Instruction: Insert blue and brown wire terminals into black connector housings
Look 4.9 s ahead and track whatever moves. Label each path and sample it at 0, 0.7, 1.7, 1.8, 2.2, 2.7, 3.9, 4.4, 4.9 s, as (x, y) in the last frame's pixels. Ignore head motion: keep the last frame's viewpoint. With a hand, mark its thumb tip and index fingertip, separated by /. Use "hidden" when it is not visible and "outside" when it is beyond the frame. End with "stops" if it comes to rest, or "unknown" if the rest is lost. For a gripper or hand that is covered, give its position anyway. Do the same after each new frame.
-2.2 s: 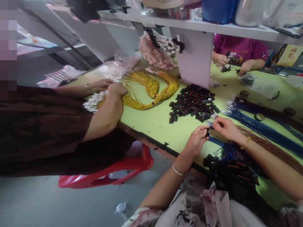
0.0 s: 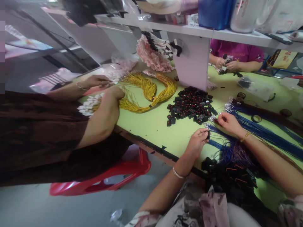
black connector housing: hidden hidden hidden hidden hidden hidden (177, 135) (199, 136) (202, 139)
brown wire with terminal: (219, 121) (215, 132) (215, 136) (215, 135) (216, 135) hidden hidden hidden hidden
blue wire with terminal: hidden hidden hidden hidden hidden (213, 128) (207, 132) (207, 138) (209, 139)
left hand: (209, 133)/(208, 132) (209, 132)/(209, 129) (211, 134)/(210, 132) (211, 134)/(210, 132) (212, 134)/(211, 132) (234, 162)/(236, 156) (183, 134)/(180, 134) (200, 133)/(202, 133) (203, 135)/(205, 136)
right hand: (219, 120)/(220, 122) (215, 135)/(216, 137) (213, 136)/(214, 138) (214, 136)/(214, 138) (215, 136)/(214, 137) (213, 131)/(215, 134) (206, 136)/(207, 137) (209, 139)/(210, 141) (208, 141)/(209, 143)

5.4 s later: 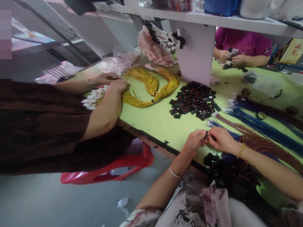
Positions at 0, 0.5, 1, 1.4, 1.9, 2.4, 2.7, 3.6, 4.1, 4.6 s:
black connector housing: (206, 136) (205, 133) (207, 132) (209, 131) (210, 131) (211, 132) (212, 134) (212, 132) stops
blue wire with terminal: hidden (219, 124) (218, 124) (215, 128) (216, 131) (216, 132) (216, 131) (220, 131) hidden hidden
brown wire with terminal: hidden hidden hidden hidden hidden hidden hidden (226, 118) (220, 127) (220, 129)
left hand: (208, 132)/(207, 136) (207, 131)/(207, 132) (208, 129)/(208, 127) (210, 128)/(210, 127) (210, 129)/(210, 128) (213, 130)/(211, 130) (214, 131)/(212, 131) (213, 128)/(212, 129) (214, 127)/(214, 126) (214, 128)/(214, 127)
right hand: (210, 138)/(210, 140) (220, 124)/(220, 125) (219, 124)/(220, 125) (215, 130)/(216, 133) (216, 133)/(218, 136) (215, 134)/(216, 137) (218, 129)/(218, 133) (228, 116)/(229, 118) (220, 129)/(220, 131) (219, 131)/(221, 133)

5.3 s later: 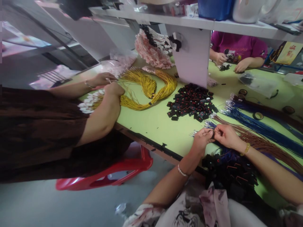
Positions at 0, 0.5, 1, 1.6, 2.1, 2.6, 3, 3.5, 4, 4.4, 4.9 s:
black connector housing: hidden hidden hidden (177, 124) (186, 126) (200, 132) (201, 133) (203, 135) (203, 135) (205, 132) (206, 131)
blue wire with terminal: hidden (211, 127) (209, 134) (209, 133) (207, 128) (207, 133) (208, 135) (208, 136) (212, 137) (213, 137) hidden
left hand: (214, 131)/(213, 132) (278, 209)/(268, 175) (206, 133)/(211, 128) (179, 127)/(180, 123) (189, 127)/(187, 121) (200, 133)/(201, 127) (201, 134)/(202, 128) (204, 137)/(203, 131) (205, 135)/(204, 131) (206, 133)/(205, 129) (207, 131)/(207, 127)
right hand: (216, 135)/(218, 137) (213, 130)/(213, 133) (208, 137)/(209, 137) (210, 138)/(211, 139) (207, 133)/(207, 135) (208, 135)/(209, 138) (207, 136)/(209, 139) (206, 139)/(207, 141) (218, 122)/(218, 124) (215, 123)/(216, 125) (213, 132)/(215, 134)

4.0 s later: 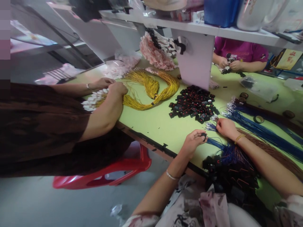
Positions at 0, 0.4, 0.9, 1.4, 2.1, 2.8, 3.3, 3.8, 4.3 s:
black connector housing: (204, 137) (206, 134) (207, 133) (208, 134) (209, 133) (209, 134) (210, 132) stops
blue wire with terminal: (216, 127) (216, 125) (214, 131) (214, 133) (218, 136) hidden hidden hidden hidden
brown wire with terminal: hidden hidden hidden hidden (222, 122) (227, 122) (219, 123) (218, 131) (217, 132)
left hand: (206, 137)/(205, 133) (207, 134)/(206, 131) (208, 133)/(208, 129) (209, 134)/(208, 130) (212, 134)/(210, 131) (212, 133)/(210, 131) (212, 132)/(211, 129) (212, 132)/(211, 128) (215, 134)/(212, 130)
right hand: (219, 125)/(219, 126) (216, 125)/(217, 127) (214, 134)/(216, 136) (212, 136)/(215, 138) (222, 124)/(222, 125) (229, 121)/(229, 122) (218, 128)/(219, 129) (218, 132)/(220, 135) (217, 133)/(218, 136)

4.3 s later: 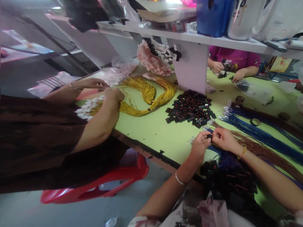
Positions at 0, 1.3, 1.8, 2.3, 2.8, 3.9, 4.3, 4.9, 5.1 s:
black connector housing: hidden hidden (191, 120) (181, 129) (198, 137) (201, 142) (202, 144) stops
blue wire with terminal: hidden (210, 140) (206, 140) (206, 136) (205, 140) (206, 142) (207, 144) (209, 147) (210, 148)
left hand: (212, 139)/(209, 134) (208, 139)/(213, 134) (189, 130)/(195, 127) (185, 127)/(185, 126) (198, 134)/(198, 134) (201, 136)/(202, 136) (203, 138)/(202, 139) (200, 138)/(200, 139) (201, 139)/(200, 140)
right hand: (214, 138)/(216, 140) (208, 143)/(208, 144) (207, 144)/(208, 144) (207, 141)/(207, 143) (206, 141)/(208, 144) (205, 142)/(206, 145) (204, 144)/(206, 147) (225, 133)/(224, 134) (225, 133)/(224, 134)

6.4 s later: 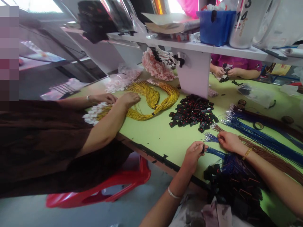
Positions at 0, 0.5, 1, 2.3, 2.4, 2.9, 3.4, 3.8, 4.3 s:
black connector housing: (203, 149) (203, 147) (205, 145) (208, 144) (208, 144) (209, 146) (208, 146) (208, 143) (209, 142)
blue wire with terminal: (218, 139) (219, 139) (215, 136) (214, 143) (214, 143) (214, 145) (216, 150) (216, 148) hidden
brown wire with terminal: hidden hidden hidden hidden hidden hidden (216, 130) (216, 131) (216, 139)
left hand: (204, 144)/(204, 145) (204, 143)/(204, 143) (207, 143)/(206, 141) (208, 142)/(207, 139) (208, 142)/(207, 140) (210, 143)/(208, 141) (209, 143)/(207, 142) (209, 141)/(208, 139) (210, 140)/(210, 137)
right hand: (221, 139)/(219, 139) (221, 139)/(221, 141) (216, 137)/(216, 139) (213, 144)/(215, 149) (213, 145)/(216, 149) (212, 145)/(214, 149) (217, 132)/(218, 133) (216, 133)/(217, 136) (216, 141)/(219, 145)

